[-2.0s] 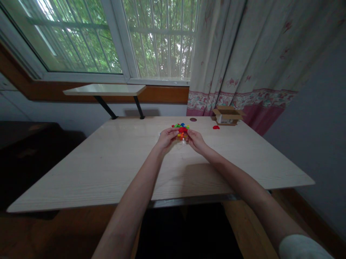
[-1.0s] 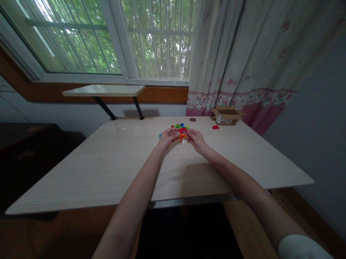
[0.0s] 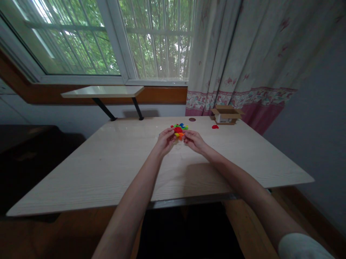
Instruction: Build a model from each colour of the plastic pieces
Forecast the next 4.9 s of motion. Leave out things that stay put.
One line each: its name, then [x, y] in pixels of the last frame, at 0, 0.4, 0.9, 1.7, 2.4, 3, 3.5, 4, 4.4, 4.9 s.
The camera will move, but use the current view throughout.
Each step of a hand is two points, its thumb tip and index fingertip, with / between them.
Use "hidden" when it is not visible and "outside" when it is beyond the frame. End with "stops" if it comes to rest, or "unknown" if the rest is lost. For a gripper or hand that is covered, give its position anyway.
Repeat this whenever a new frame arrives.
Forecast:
red plastic brick section: [178, 130] [180, 131] [181, 131] [181, 131] [183, 131] [181, 131] [179, 131] [181, 132] [182, 132] [206, 128]
right hand: [185, 134]/[182, 132] [184, 133]/[184, 130] [185, 133]/[185, 129] [185, 133]/[185, 130] [185, 132]/[185, 132] [183, 134]/[183, 131] [184, 135]/[182, 130] [182, 137]/[182, 129] [183, 136]/[182, 130] [207, 129]/[206, 126]

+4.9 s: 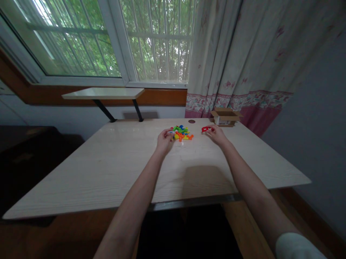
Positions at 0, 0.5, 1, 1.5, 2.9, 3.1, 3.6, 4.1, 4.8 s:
red plastic brick section: [205, 129] [215, 133] stops
right hand: [207, 131]/[206, 128] [217, 133]/[216, 129] [217, 133]/[214, 131] [217, 133]/[213, 131] [217, 132]/[213, 129] [212, 131]/[209, 128] [178, 128]/[175, 126] unknown

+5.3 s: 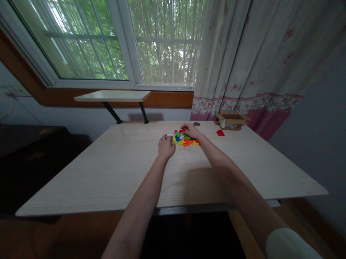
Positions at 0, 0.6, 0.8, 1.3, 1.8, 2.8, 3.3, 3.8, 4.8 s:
red plastic brick strip: [184, 129] [192, 140] [191, 141] [191, 138] [192, 138] stops
left hand: [173, 144]/[172, 137] [183, 139]/[184, 137] [189, 141]/[187, 139] [188, 139]/[186, 137] [189, 139]/[188, 137] [190, 140]/[192, 137] [190, 139]/[189, 137] [190, 140]/[189, 137] [191, 142]/[193, 137]
right hand: [184, 132]/[181, 129] [193, 143]/[191, 136] [195, 143]/[192, 137] [196, 139]/[195, 132] [196, 138]/[192, 139] stops

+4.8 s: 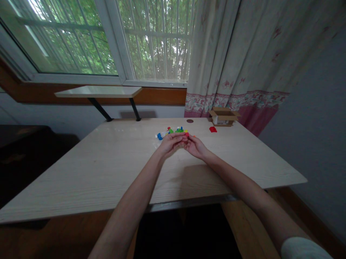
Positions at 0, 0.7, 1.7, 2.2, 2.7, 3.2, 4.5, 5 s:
left hand: [183, 138]/[185, 134] [181, 136]/[179, 133] [180, 135]/[180, 132] [181, 136]/[181, 133] [182, 136]/[182, 132] [177, 133]/[179, 134] stops

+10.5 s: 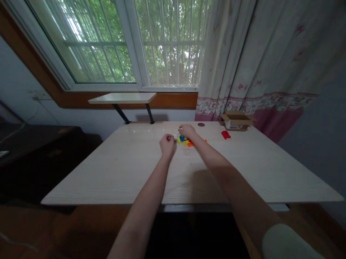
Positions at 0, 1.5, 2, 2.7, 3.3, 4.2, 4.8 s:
small red plastic bricks: hidden [186, 139] [189, 139] [192, 139] [194, 140] [191, 139] [190, 138]
left hand: [172, 137]/[173, 137] [186, 136]/[185, 141] [189, 139]/[187, 136] [189, 139]/[189, 136] [191, 140]/[190, 138] [188, 138]/[187, 138] [189, 138]/[188, 136]
right hand: [180, 130]/[180, 128] [191, 141]/[190, 140] [193, 139]/[192, 136] [194, 138]/[192, 135] [192, 139]/[190, 138] [193, 139]/[191, 137] [194, 137]/[193, 137]

